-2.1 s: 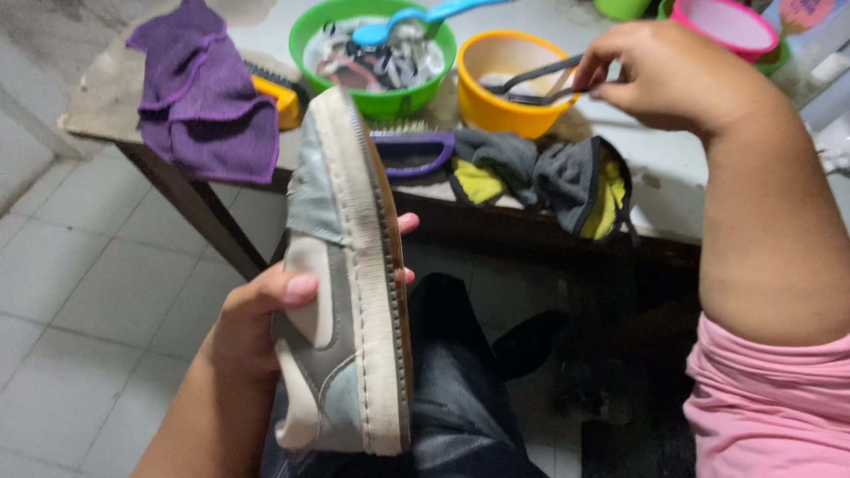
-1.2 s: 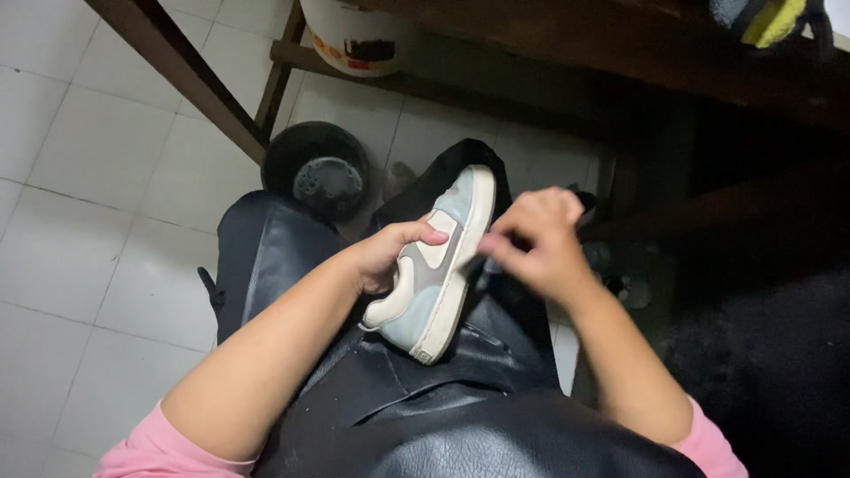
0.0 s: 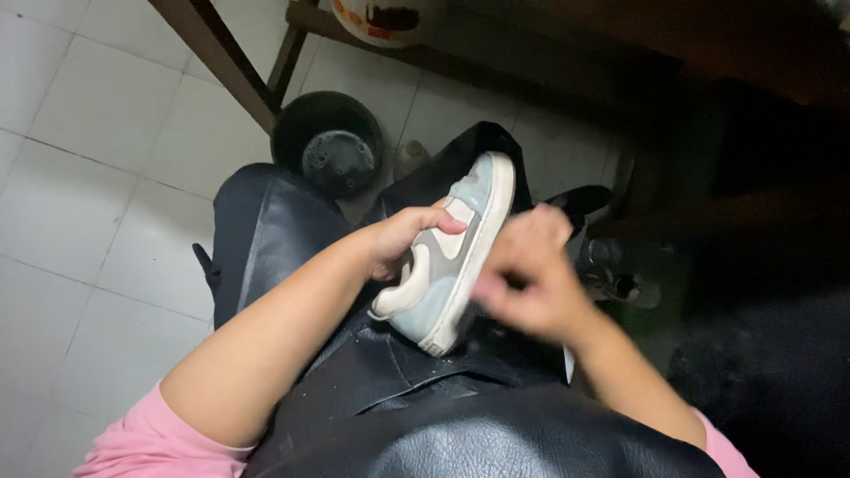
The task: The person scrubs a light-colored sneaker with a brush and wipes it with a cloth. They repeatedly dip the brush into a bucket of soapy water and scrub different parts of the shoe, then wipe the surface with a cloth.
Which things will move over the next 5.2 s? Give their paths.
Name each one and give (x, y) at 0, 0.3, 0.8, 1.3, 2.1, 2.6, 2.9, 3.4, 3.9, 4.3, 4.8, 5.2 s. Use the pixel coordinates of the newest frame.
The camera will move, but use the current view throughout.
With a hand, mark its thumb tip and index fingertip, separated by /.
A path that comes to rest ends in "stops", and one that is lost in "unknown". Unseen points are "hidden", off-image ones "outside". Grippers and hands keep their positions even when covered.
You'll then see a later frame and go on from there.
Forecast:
white, gray and light blue sneaker: (449, 255) (449, 256) (445, 253) (451, 249) (461, 238) (460, 250) (462, 251) (458, 249) (444, 269) stops
small black scrubbing brush: (511, 276) (498, 287) (515, 260) (530, 218) (500, 262) (549, 237) (538, 258) (565, 224) (524, 266) (580, 215) (541, 245) (581, 207)
left hand: (466, 223)/(476, 224) (465, 224)/(474, 226) (457, 224)/(468, 211) (461, 221)/(475, 208) (461, 223)/(473, 209) (455, 243)/(463, 250) (456, 244)/(462, 251) (447, 241)/(454, 247) (452, 249)/(443, 261) (443, 245)/(429, 263) (445, 242)/(431, 260) (439, 245)/(437, 261)
right hand: (465, 286)/(478, 284) (457, 315)/(474, 305) (465, 267)/(481, 274) (496, 221)/(509, 220) (454, 278)/(474, 273) (517, 236)/(525, 237) (502, 253)/(512, 256) (537, 221)/(545, 224) (484, 268)/(496, 263) (551, 207)/(560, 210) (507, 244)/(519, 246) (554, 200)/(566, 202)

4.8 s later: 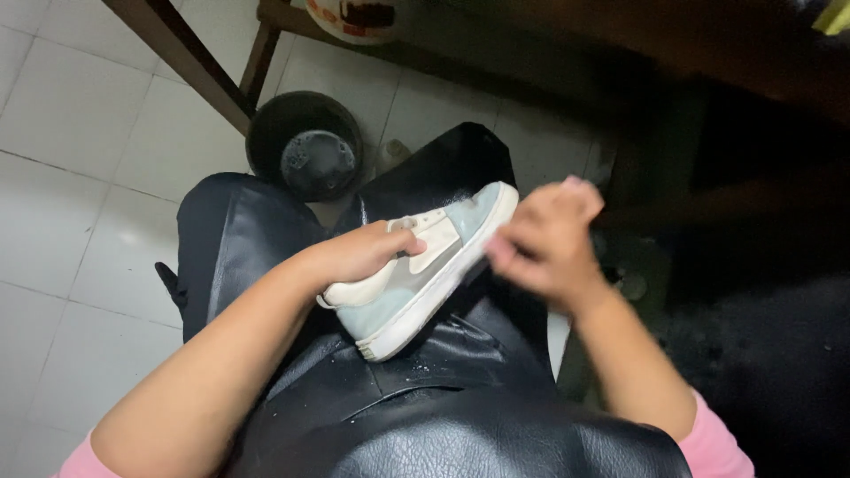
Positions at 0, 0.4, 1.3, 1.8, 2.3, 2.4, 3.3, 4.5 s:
white, gray and light blue sneaker: (422, 271) (423, 272) (426, 277) (421, 276) (417, 278) (420, 277) (415, 278) (409, 292)
small black scrubbing brush: (525, 246) (563, 206) (574, 180) (557, 202) (518, 226) (572, 184) (578, 211) (562, 242)
left hand: (428, 246)/(415, 264) (422, 249)/(421, 265) (417, 264)/(415, 267) (424, 255)/(416, 271) (429, 255)/(415, 270) (426, 256)/(414, 271) (415, 264)/(408, 271) (407, 271)/(393, 289)
right hand: (490, 246)/(502, 247) (536, 200)/(548, 201) (544, 176)/(556, 180) (517, 187)/(539, 203) (466, 238)/(488, 251) (523, 186)/(543, 201) (538, 197)/(554, 222) (525, 230)/(542, 257)

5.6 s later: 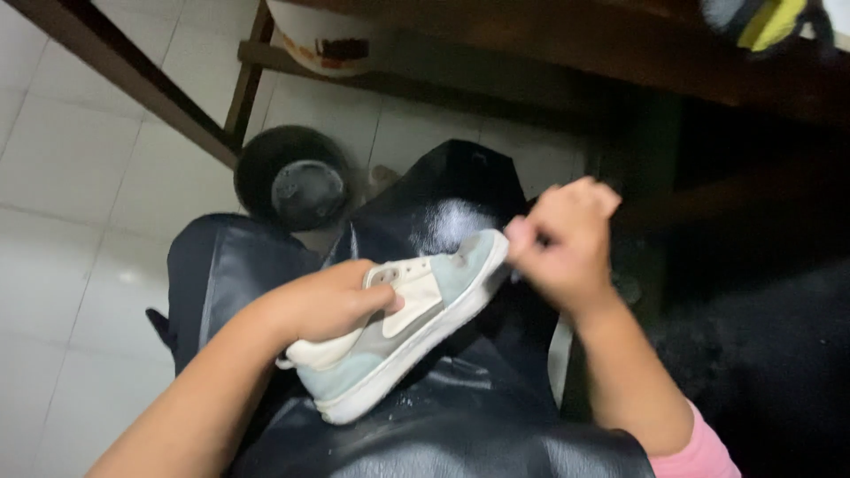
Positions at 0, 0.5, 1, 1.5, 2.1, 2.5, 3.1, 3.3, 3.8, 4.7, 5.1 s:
small black scrubbing brush: (551, 236) (564, 201) (520, 265) (593, 202) (572, 217) (575, 219) (539, 257) (583, 209) (546, 247) (534, 252) (556, 226)
left hand: (399, 300)/(384, 319) (401, 299)/(384, 320) (400, 296)/(384, 312) (393, 294)/(387, 309) (386, 305)/(386, 313) (388, 299)/(387, 314) (385, 297)/(386, 304) (391, 292)/(391, 303) (395, 295)/(392, 307) (409, 291)/(393, 314) (410, 300)/(393, 314)
right hand: (512, 218)/(533, 244) (541, 189)/(557, 203) (469, 274)/(497, 299) (552, 190)/(569, 206) (533, 202)/(551, 236) (532, 210)/(552, 240) (492, 251)/(515, 279) (552, 190)/(572, 211) (505, 237)/(525, 266) (476, 256)/(508, 279) (518, 207)/(546, 231)

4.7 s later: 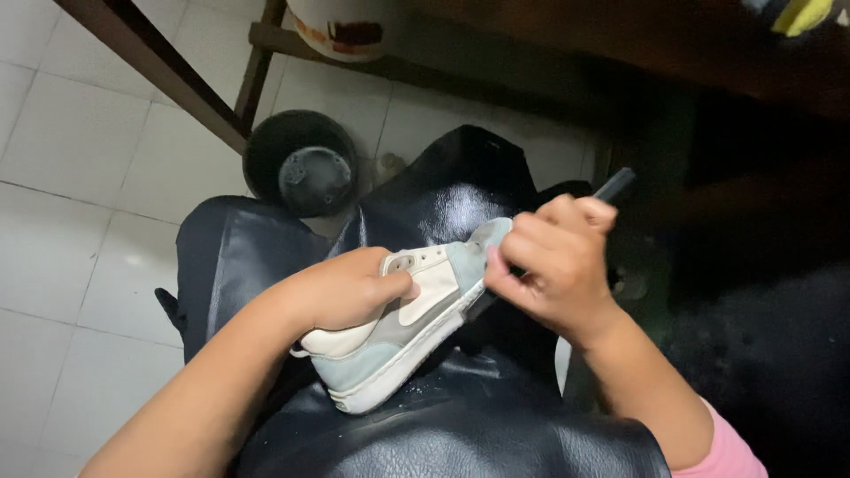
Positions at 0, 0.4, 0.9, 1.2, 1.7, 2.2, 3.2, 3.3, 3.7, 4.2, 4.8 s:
white, gray and light blue sneaker: (405, 316) (415, 317) (412, 319) (409, 320) (408, 315) (405, 312) (411, 308) (408, 314) (418, 291) (489, 63) (504, 102)
small black scrubbing brush: (547, 246) (570, 220) (575, 211) (579, 218) (594, 209) (578, 248) (593, 199) (588, 209) (591, 220) outside hidden
left hand: (419, 280)/(401, 303) (421, 289)/(401, 304) (418, 290)/(401, 315) (407, 296)/(396, 316) (406, 287)/(394, 306) (401, 285)/(392, 305) (411, 282)/(402, 296) (411, 276)/(401, 289) (403, 274)/(396, 290) (431, 46)/(406, 97) (453, 112)/(467, 118)
right hand: (489, 247)/(520, 272) (532, 200)/(559, 225) (544, 194)/(564, 216) (554, 198)/(572, 221) (564, 191)/(580, 216) (530, 230)/(552, 264) (569, 186)/(585, 207) (560, 191)/(580, 217) (550, 189)/(575, 221) outside unknown

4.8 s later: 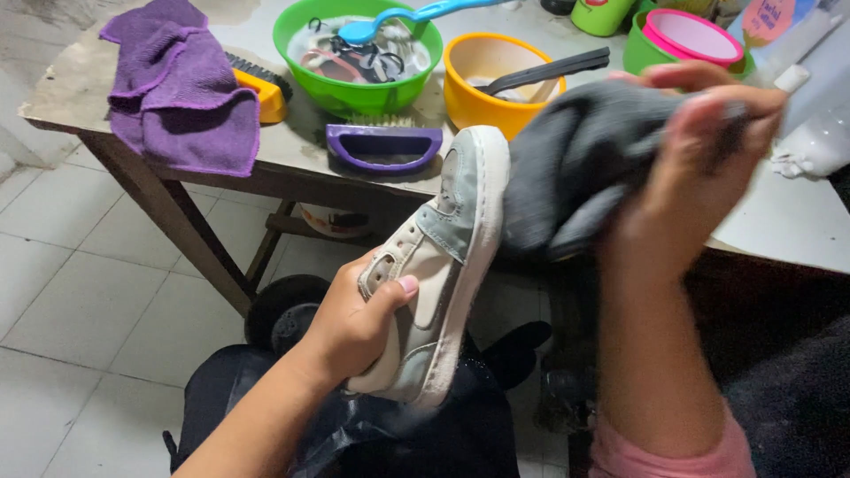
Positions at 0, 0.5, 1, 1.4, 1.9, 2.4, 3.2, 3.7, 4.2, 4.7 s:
white, gray and light blue sneaker: (436, 272) (399, 252) (411, 331) (376, 290) (388, 339) (411, 380) (427, 379) (423, 395) (437, 372) (482, 250)
gray and yellow cloth: (598, 166) (455, 249) (565, 207) (408, 312) (515, 414) (438, 327) (496, 309) (440, 374) (520, 297) (581, 187)
left hand: (408, 279)/(418, 281) (373, 271)/(402, 272) (392, 318)/(377, 347) (335, 307)/(350, 324) (368, 324)/(346, 344) (390, 369)/(388, 376) (391, 410)/(422, 345) (441, 438)/(451, 381) (439, 440)/(459, 321) (506, 310)/(497, 182)
right hand: (711, 103)/(702, 111) (426, 262)/(431, 199) (578, 188)/(600, 159) (415, 373)/(398, 334) outside/(534, 417) (450, 408)/(435, 375) (505, 359)/(512, 274) (422, 425)/(419, 392) (519, 295)/(525, 286) (528, 70)/(516, 68)

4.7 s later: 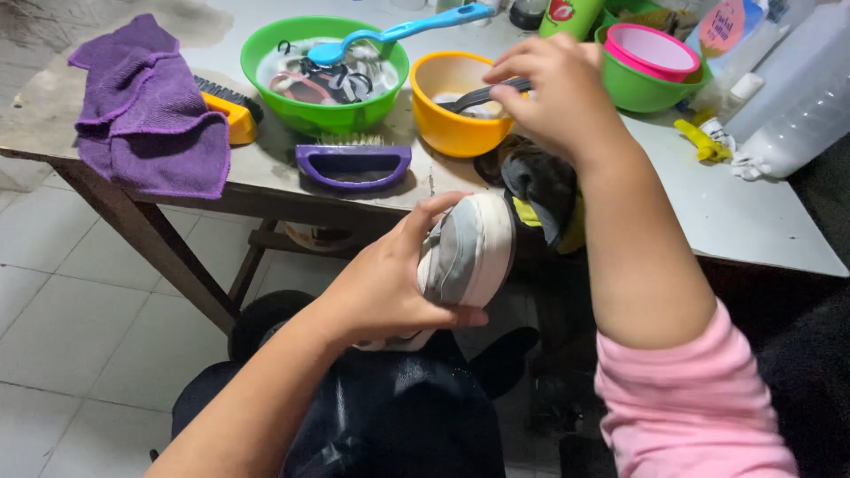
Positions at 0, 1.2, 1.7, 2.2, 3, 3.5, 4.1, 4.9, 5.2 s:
white, gray and light blue sneaker: (454, 266) (389, 324) (373, 341) (363, 425) (366, 451) (366, 460) (364, 447) (360, 443) (369, 444)
small black scrubbing brush: (511, 89) (548, 104) (528, 115) (453, 369) (466, 360) (476, 322) (474, 322) (454, 339) (448, 336)
left hand: (479, 324)/(467, 199) (417, 267)/(422, 226) (383, 268)/(406, 230) (380, 454)/(400, 376) outside/(401, 401) outside/(405, 412) (382, 469)/(397, 398) (378, 457)/(393, 393) (382, 461)/(399, 391)
right hand: (495, 89)/(485, 87) (564, 107)/(565, 103) (544, 121)/(535, 97) (410, 417)/(434, 402) (432, 403)/(452, 401) (451, 345)/(461, 346) (447, 340)/(459, 342) (428, 361)/(443, 358) (426, 356)/(438, 356)

